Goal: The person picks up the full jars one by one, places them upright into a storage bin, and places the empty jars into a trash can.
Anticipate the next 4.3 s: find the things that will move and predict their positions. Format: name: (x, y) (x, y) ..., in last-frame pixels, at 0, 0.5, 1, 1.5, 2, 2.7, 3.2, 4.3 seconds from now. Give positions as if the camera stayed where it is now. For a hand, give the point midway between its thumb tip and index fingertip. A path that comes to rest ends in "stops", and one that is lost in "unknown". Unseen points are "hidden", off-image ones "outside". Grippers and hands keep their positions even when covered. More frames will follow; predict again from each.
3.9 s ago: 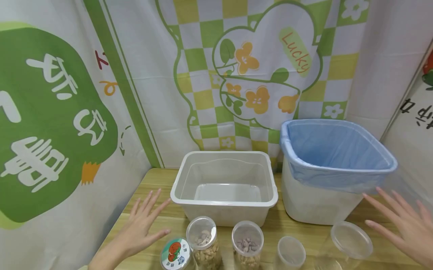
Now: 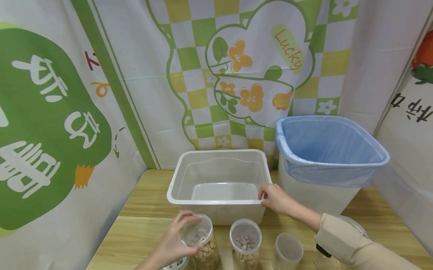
clear jar of nuts: (201, 243) (198, 230) (193, 210) (186, 188) (187, 164) (200, 164) (207, 176) (204, 179)
left hand: (197, 230) (192, 214) (186, 192) (178, 160) (180, 139) (196, 145) (202, 158) (199, 165)

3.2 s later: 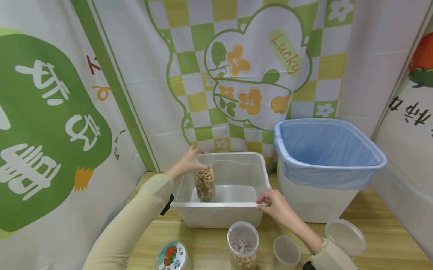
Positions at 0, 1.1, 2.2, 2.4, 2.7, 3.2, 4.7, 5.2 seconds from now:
left hand: (201, 160) (198, 168) (202, 171) (206, 177) (212, 186) (223, 208) (237, 242) (239, 242)

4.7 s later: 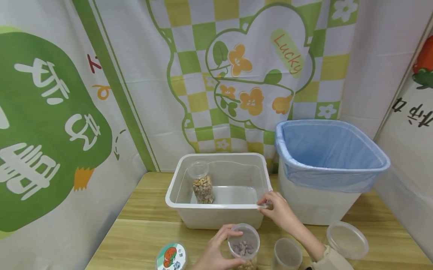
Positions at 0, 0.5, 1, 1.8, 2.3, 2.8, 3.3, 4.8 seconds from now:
clear jar of nuts: (244, 249) (244, 249) (240, 245) (226, 214) (224, 184) (226, 167) (227, 168) (228, 184)
left hand: (238, 244) (240, 244) (234, 236) (218, 195) (218, 160) (221, 145) (225, 149) (226, 169)

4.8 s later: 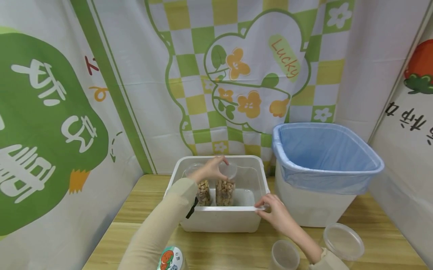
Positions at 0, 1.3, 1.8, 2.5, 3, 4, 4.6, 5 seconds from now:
left hand: (224, 171) (219, 174) (217, 182) (199, 213) (186, 230) (175, 253) (175, 257) (178, 257)
right hand: (249, 208) (257, 207) (278, 198) (325, 181) (343, 172) (348, 173) stops

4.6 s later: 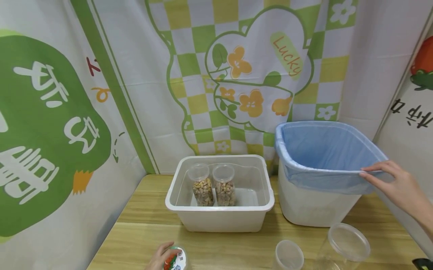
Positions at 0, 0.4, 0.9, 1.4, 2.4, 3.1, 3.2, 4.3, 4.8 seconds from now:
empty jar with tomato-print lid: (175, 260) (176, 260) (188, 254) (205, 237) (240, 188) (264, 147) (266, 145) (306, 139) hidden
left hand: (178, 257) (180, 257) (191, 249) (205, 233) (237, 188) (262, 146) (265, 143) (304, 134) (305, 143)

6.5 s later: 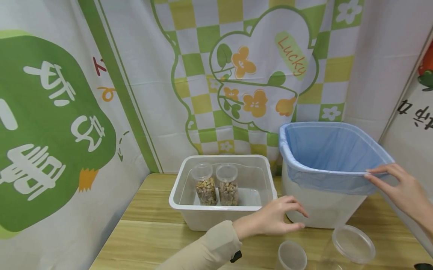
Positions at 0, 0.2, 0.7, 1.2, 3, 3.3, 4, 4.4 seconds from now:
small empty clear jar: (292, 258) (292, 258) (292, 258) (292, 258) (288, 249) (288, 244) (292, 220) (289, 202)
left hand: (297, 219) (296, 227) (294, 243) (293, 251) (288, 242) (288, 236) (290, 210) (288, 191)

